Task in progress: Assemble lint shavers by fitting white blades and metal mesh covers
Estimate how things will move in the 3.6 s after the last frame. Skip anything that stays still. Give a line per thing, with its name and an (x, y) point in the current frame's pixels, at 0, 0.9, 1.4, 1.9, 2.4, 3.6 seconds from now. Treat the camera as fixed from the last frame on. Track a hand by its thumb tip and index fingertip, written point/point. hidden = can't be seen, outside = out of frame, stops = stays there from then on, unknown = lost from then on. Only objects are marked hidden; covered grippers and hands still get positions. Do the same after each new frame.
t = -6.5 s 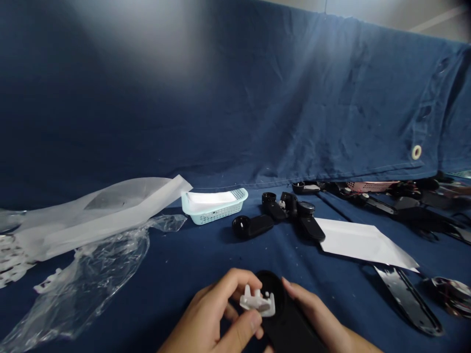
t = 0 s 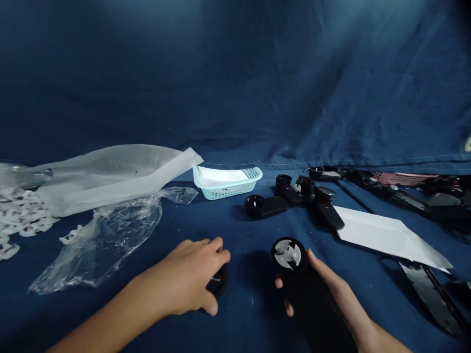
black lint shaver body: (309, 297) (301, 310) (302, 320) (299, 321) (309, 301) (308, 308)
white plastic blade: (287, 254) (281, 279) (276, 295) (279, 319) (287, 269) (292, 276)
round metal mesh cover: (217, 280) hidden hidden hidden (235, 269) hidden
left hand: (214, 302)/(227, 270) (272, 282)/(274, 284) (270, 296)/(250, 295) (275, 325)/(248, 301) (230, 292)/(249, 263) (303, 305)/(294, 267)
right hand: (304, 247)/(276, 247) (298, 268)/(276, 252) (297, 287)/(274, 262) (304, 321)/(275, 277) (306, 262)/(282, 246) (314, 275)/(292, 247)

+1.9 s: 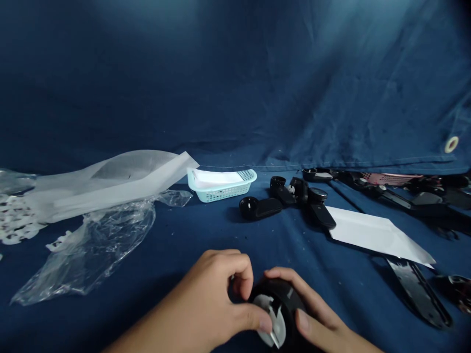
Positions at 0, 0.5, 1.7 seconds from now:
black lint shaver body: (291, 322) (301, 302) (299, 308)
white plastic blade: (271, 320) (280, 270) (284, 277)
left hand: (267, 327)/(240, 303) (224, 295)/(243, 265) (292, 305)/(286, 268)
right hand: (295, 321)/(268, 278) (298, 262)/(276, 248) (305, 275)/(285, 248)

